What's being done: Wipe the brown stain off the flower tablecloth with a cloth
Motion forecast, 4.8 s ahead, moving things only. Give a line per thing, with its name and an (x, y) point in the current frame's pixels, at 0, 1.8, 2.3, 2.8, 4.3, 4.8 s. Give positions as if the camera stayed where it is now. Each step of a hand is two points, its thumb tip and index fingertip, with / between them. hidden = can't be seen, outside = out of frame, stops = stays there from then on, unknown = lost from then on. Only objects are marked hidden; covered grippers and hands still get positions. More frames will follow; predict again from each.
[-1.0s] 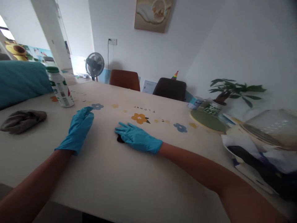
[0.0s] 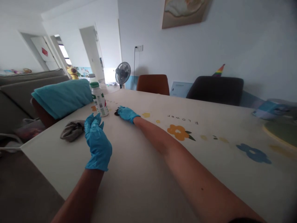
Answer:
small black cloth: hidden (117, 117) (107, 161) outside (151, 117) (215, 215)
left hand: (97, 121)/(94, 116) (82, 120)/(85, 117) (81, 123)/(84, 118) (92, 124)/(93, 120) (107, 120)/(106, 119) (107, 123)/(105, 120)

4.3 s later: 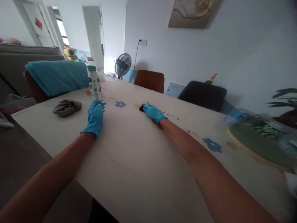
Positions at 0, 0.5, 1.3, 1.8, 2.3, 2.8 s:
small black cloth: (142, 108) (171, 178) (123, 127) (102, 123) (119, 177) outside
left hand: (101, 104)/(100, 102) (100, 106)/(99, 103) (98, 103)/(97, 101) (95, 102)/(94, 99) unknown
right hand: (143, 109)/(138, 106) (173, 182)/(158, 162) (124, 128)/(117, 123) (102, 120)/(96, 119) (123, 177)/(100, 174) outside/(187, 209)

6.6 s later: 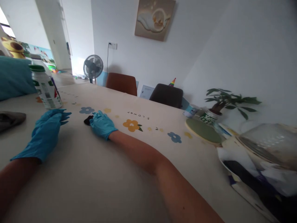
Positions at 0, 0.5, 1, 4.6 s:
small black cloth: (88, 120) (153, 120) (140, 127) (134, 160)
left hand: (63, 117)/(64, 112) (62, 116)/(65, 113) (67, 115)/(71, 111) (61, 109)/(67, 106)
right hand: (91, 120)/(93, 120) (151, 124)/(151, 120) (138, 129)/(135, 124) (130, 165)/(132, 147)

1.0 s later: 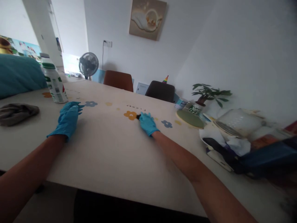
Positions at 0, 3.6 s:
small black cloth: (139, 117) (135, 142)
left hand: (76, 107)/(79, 104) (71, 102)/(76, 99)
right hand: (137, 119)/(134, 115) (133, 145)/(134, 132)

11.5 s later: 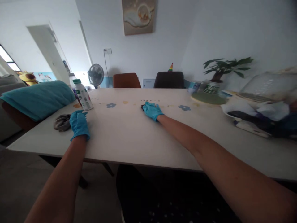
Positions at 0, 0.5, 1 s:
small black cloth: (143, 107) (157, 111) (107, 121)
right hand: (144, 107)/(144, 106) (158, 112)/(157, 109) (106, 123)/(107, 118)

